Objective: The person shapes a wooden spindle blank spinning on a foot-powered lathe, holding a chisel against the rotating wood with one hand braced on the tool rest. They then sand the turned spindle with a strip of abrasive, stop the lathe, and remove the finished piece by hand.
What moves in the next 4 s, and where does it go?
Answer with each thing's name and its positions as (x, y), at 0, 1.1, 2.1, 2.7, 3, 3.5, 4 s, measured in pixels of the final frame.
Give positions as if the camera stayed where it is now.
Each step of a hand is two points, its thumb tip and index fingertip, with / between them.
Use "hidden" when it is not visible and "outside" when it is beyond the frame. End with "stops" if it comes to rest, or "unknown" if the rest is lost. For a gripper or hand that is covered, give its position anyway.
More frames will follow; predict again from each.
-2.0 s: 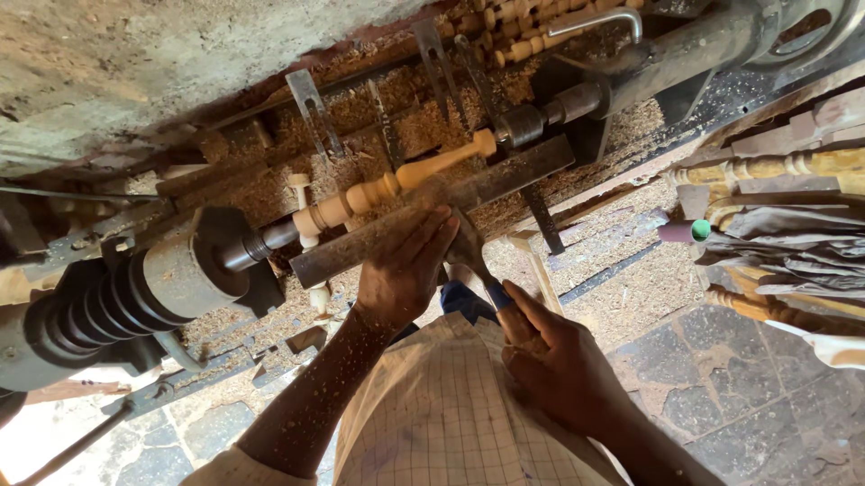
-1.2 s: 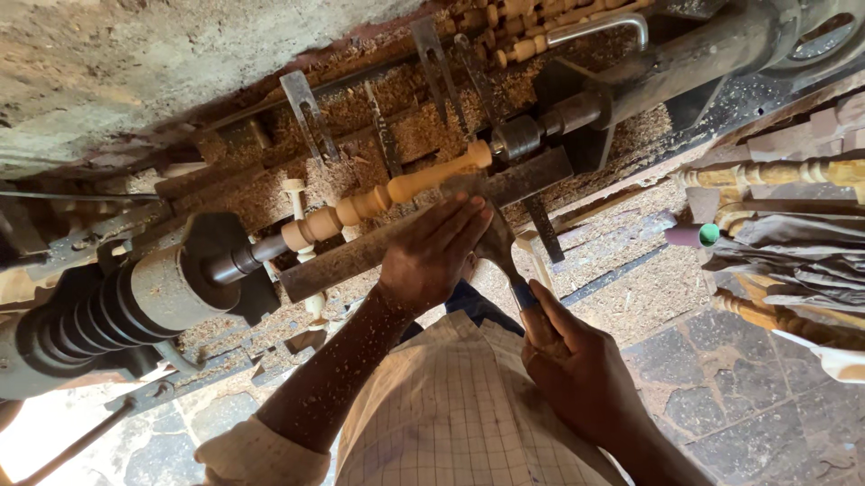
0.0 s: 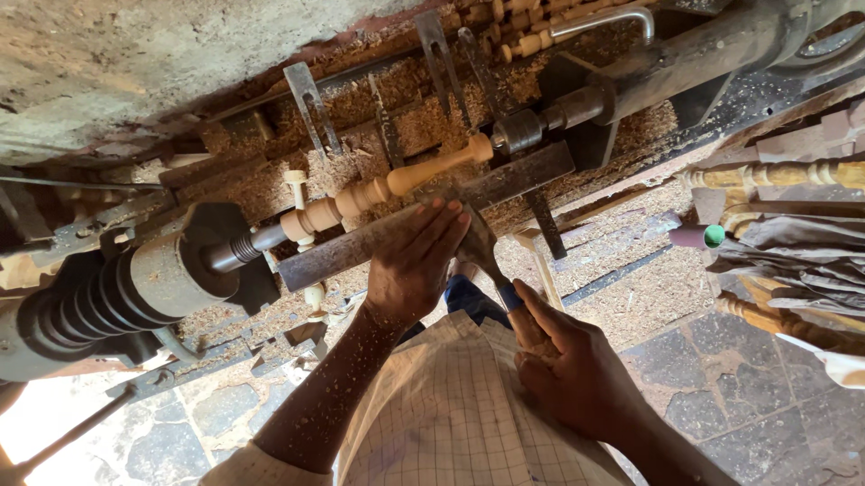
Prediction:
wide chisel with wooden handle and blue band: (503, 283) (510, 281) (606, 311) (556, 301) (414, 342) (330, 359) (362, 343)
left hand: (458, 243)/(463, 217) (464, 230)/(477, 210) (466, 178)/(449, 167) (409, 281)/(396, 252) (363, 329)/(355, 304) (312, 310)/(311, 291) (318, 301)/(322, 288)
right hand: (522, 361)/(518, 276) (524, 354)/(530, 277) (625, 405)/(642, 331) (575, 380)/(581, 314) (440, 413)/(445, 345) (329, 450)/(357, 354) (381, 429)/(389, 344)

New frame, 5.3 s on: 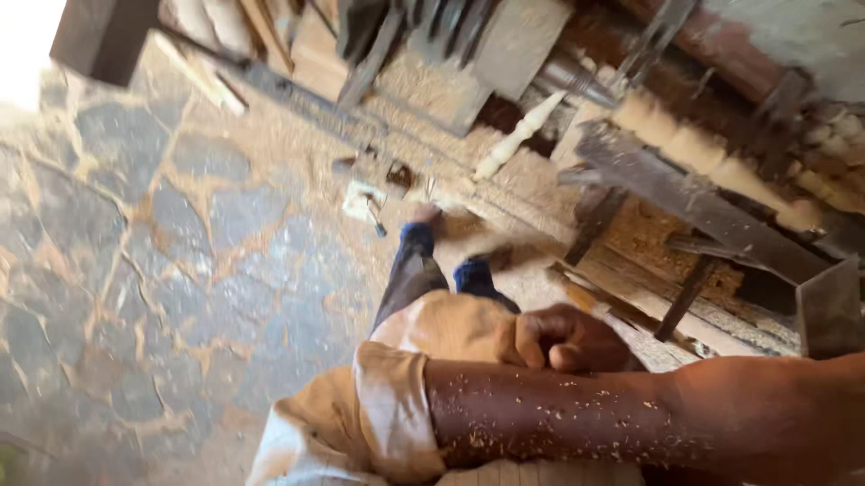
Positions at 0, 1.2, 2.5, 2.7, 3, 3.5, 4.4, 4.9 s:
wide chisel with wooden handle and blue band: (830, 317) (664, 270) (611, 332) (587, 287) (574, 245) (579, 242) (658, 270) (630, 271)
left hand: (739, 368)/(794, 370) (629, 335)/(672, 334) (617, 287)/(672, 295) (608, 225)/(638, 213) (586, 196)/(620, 180) (592, 182)/(623, 169) (630, 195)/(660, 181) (616, 206)/(649, 186)
right hand: (541, 359)/(513, 371) (356, 342)/(380, 343) (587, 393)/(617, 346) (552, 347)/(594, 301) (521, 306)/(583, 260) (532, 298)/(585, 256) (648, 354)/(672, 273) (617, 352)/(642, 282)

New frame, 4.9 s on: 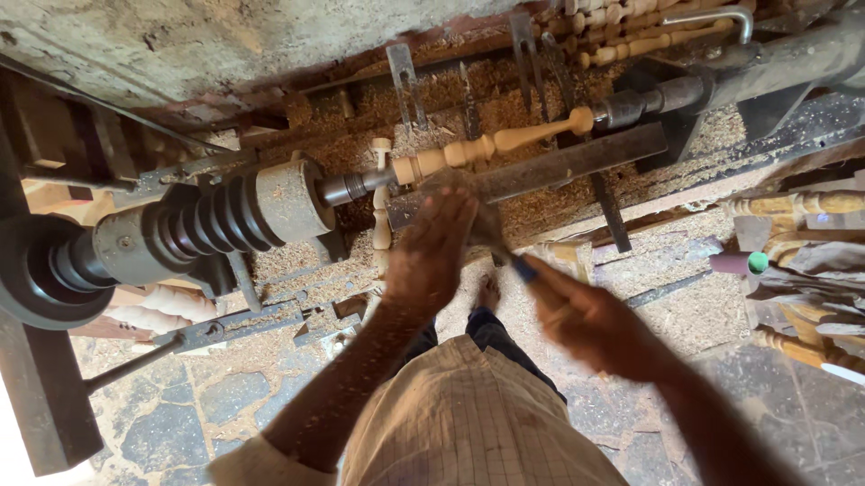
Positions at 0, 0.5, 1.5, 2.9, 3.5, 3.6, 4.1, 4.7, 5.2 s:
wide chisel with wooden handle and blue band: (514, 262) (496, 269) (485, 274) (519, 264) (515, 265) (514, 265) (525, 260) (557, 255) (589, 231)
left hand: (466, 229)/(470, 201) (451, 219)/(462, 199) (442, 243)/(473, 202) (487, 232)/(496, 191) (484, 225)/(495, 196) (478, 228)/(492, 197) (488, 227)/(501, 190) (524, 231)/(528, 188) (557, 215)/(548, 175)
right hand: (549, 330)/(534, 257) (516, 341)/(515, 267) (458, 345)/(497, 277) (538, 342)/(532, 254) (540, 342)/(531, 253) (542, 344)/(529, 253) (558, 336)/(542, 246) (595, 313)/(585, 251) (640, 264)/(618, 222)

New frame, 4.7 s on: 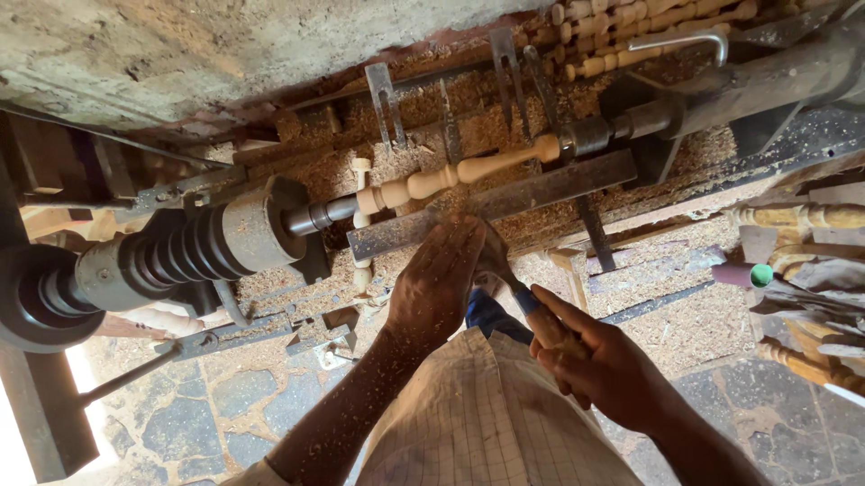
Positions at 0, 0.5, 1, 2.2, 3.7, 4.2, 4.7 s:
wide chisel with wooden handle and blue band: (518, 288) (553, 260) (564, 245) (493, 292) (465, 129) stops
long flat dark steel turning tool: (581, 200) (581, 200) (581, 200) (581, 200) (575, 164) (586, 261) (579, 388)
left hand: (475, 269)/(476, 228) (508, 253)/(498, 214) (532, 257)/(516, 216) (466, 256)/(485, 224) (387, 388)/(371, 366) (384, 354)/(376, 328) (448, 344)/(455, 307)
right hand: (541, 355)/(541, 286) (590, 305)/(577, 256) (615, 283)/(593, 262) (481, 369)/(514, 293) (578, 214)/(628, 176) (593, 340)/(596, 342) outside/(565, 485)

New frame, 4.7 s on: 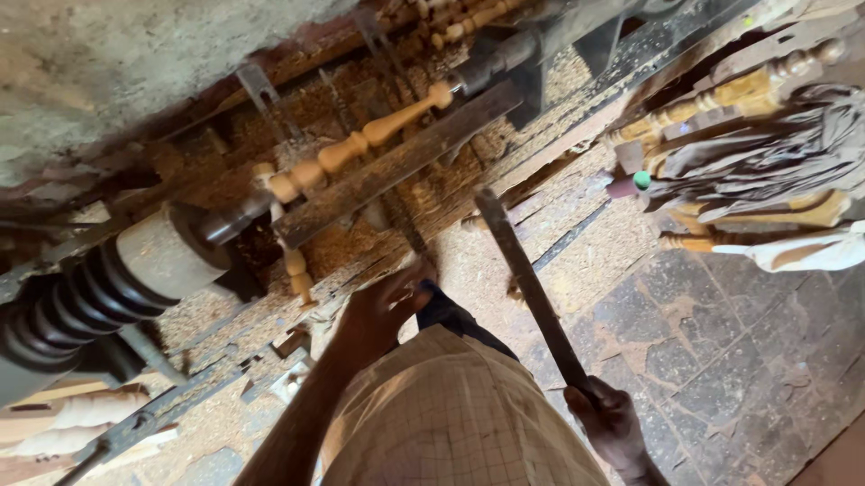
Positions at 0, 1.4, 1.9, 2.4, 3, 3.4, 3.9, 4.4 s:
long flat dark steel turning tool: (545, 313) (470, 323) (459, 328) (459, 324) (455, 320) (460, 317) (531, 289) (494, 301)
left hand: (421, 297)/(415, 265) (397, 210)/(405, 192) (388, 211)/(395, 183) (391, 204)/(394, 182) (384, 201)/(392, 182) (379, 198)/(391, 180) (403, 204)/(392, 175) (396, 208)/(392, 175)
right hand: (570, 394)/(565, 395) (490, 406)/(491, 351) (462, 407)/(473, 353) (466, 407)/(474, 349) (467, 402)/(474, 344) (481, 401)/(486, 350) (576, 342)/(559, 297) (544, 380)/(535, 332)

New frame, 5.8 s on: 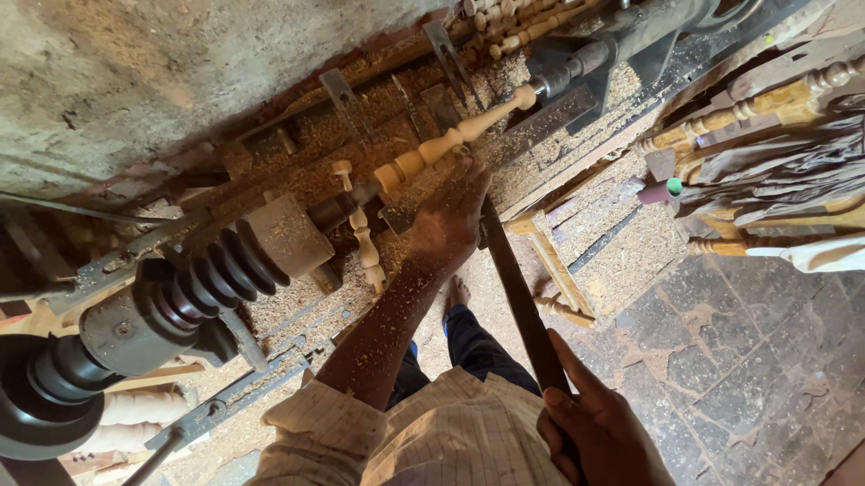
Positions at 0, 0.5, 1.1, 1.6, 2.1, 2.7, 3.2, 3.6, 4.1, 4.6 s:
long flat dark steel turning tool: (524, 313) (527, 313) (594, 275) (637, 199) (625, 202) (585, 267) (564, 293) (550, 294) (557, 295) (627, 239)
left hand: (473, 197)/(487, 171) (476, 191)/(489, 171) (484, 172)/(498, 157) (509, 169)/(503, 147) (506, 173)/(494, 152) (492, 187)/(495, 157) (476, 185)/(493, 167) (469, 189)/(492, 168) (472, 196)/(489, 173) (497, 190)/(494, 166)
right hand: (547, 394)/(548, 339) (548, 389)/(546, 334) (657, 348)/(627, 300) (719, 210)/(670, 192) (709, 213)/(661, 194) (672, 346)/(648, 303) (618, 384)/(614, 330) (598, 401)/(593, 334) (598, 404)/(594, 331) (700, 293)/(652, 236)

